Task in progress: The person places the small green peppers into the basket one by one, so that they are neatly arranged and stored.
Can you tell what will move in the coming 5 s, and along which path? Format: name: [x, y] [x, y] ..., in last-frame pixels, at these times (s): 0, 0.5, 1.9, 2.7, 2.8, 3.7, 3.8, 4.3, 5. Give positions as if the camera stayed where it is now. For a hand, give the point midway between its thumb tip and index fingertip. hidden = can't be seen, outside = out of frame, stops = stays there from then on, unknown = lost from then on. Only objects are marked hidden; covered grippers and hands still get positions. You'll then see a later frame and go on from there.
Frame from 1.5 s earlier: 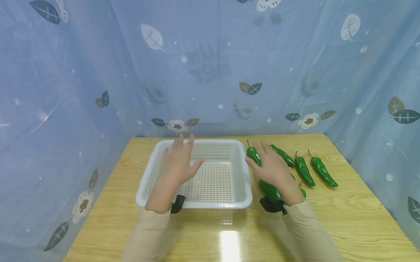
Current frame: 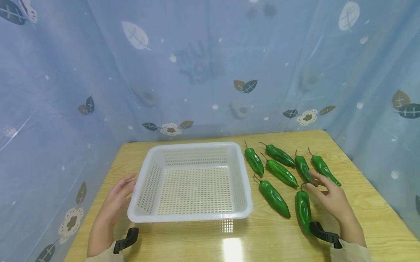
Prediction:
green pepper: [303, 211] [303, 211] [299, 209] [299, 208] [299, 208] [301, 206] [301, 206] [299, 205] [288, 197]
left hand: [134, 180] [139, 176] stops
right hand: [311, 179] [305, 189] [299, 197] [301, 196] [301, 196] [303, 193] [303, 192] [301, 191] [291, 181]

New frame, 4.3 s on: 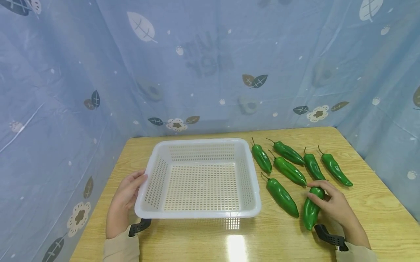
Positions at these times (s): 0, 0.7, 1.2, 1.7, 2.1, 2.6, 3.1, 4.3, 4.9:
green pepper: [312, 207] [304, 199] [290, 179] [264, 162] [242, 157] [219, 156] [195, 161] [172, 174] [171, 183]
right hand: [311, 191] [300, 181] [284, 161] [258, 145] [235, 142] [211, 143] [186, 149] [165, 165] [163, 174]

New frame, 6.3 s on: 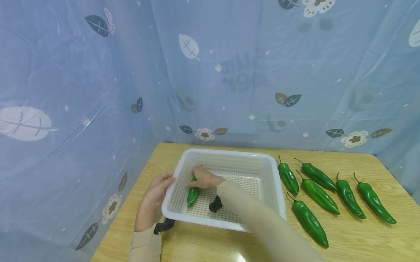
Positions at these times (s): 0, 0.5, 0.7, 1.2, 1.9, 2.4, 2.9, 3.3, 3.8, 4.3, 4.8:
right hand: [189, 182] [189, 182] [189, 180] [189, 173] [195, 163] [209, 150] [240, 140] [269, 139] [288, 166] [295, 194] [299, 204]

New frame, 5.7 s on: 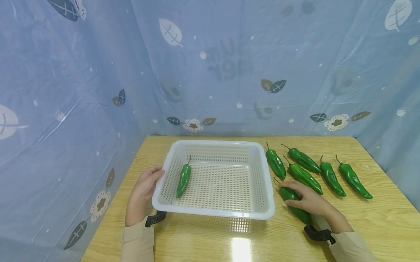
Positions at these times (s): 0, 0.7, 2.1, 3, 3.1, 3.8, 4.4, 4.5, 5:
green pepper: [296, 205] [297, 206] [294, 203] [294, 193] [294, 192] [293, 178] [288, 174] [286, 174] [277, 171]
right hand: [284, 195] [283, 194] [285, 189] [289, 177] [289, 176] [288, 162] [283, 155] [281, 155] [272, 152]

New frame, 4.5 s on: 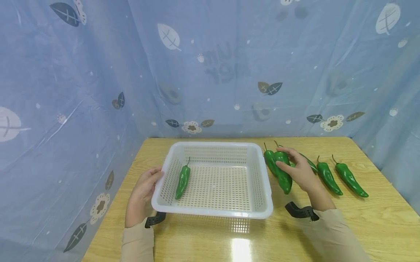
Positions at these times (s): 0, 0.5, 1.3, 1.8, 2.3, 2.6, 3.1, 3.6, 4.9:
green pepper: [283, 172] [275, 169] [251, 167] [231, 163] [218, 161] [213, 161] [205, 166] [200, 170] [196, 180]
right hand: [278, 155] [270, 152] [243, 150] [224, 148] [211, 146] [206, 148] [199, 153] [194, 158] [190, 170]

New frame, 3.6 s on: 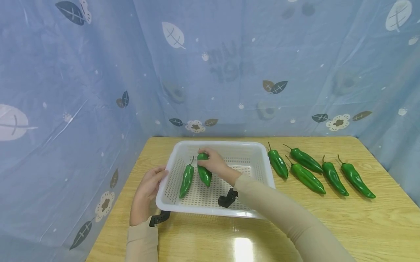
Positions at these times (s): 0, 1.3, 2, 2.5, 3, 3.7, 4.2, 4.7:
green pepper: [204, 170] [199, 179] [197, 181] stops
right hand: [198, 157] [194, 169] [192, 170] [191, 173] [190, 173] [193, 165] [201, 157] [213, 145]

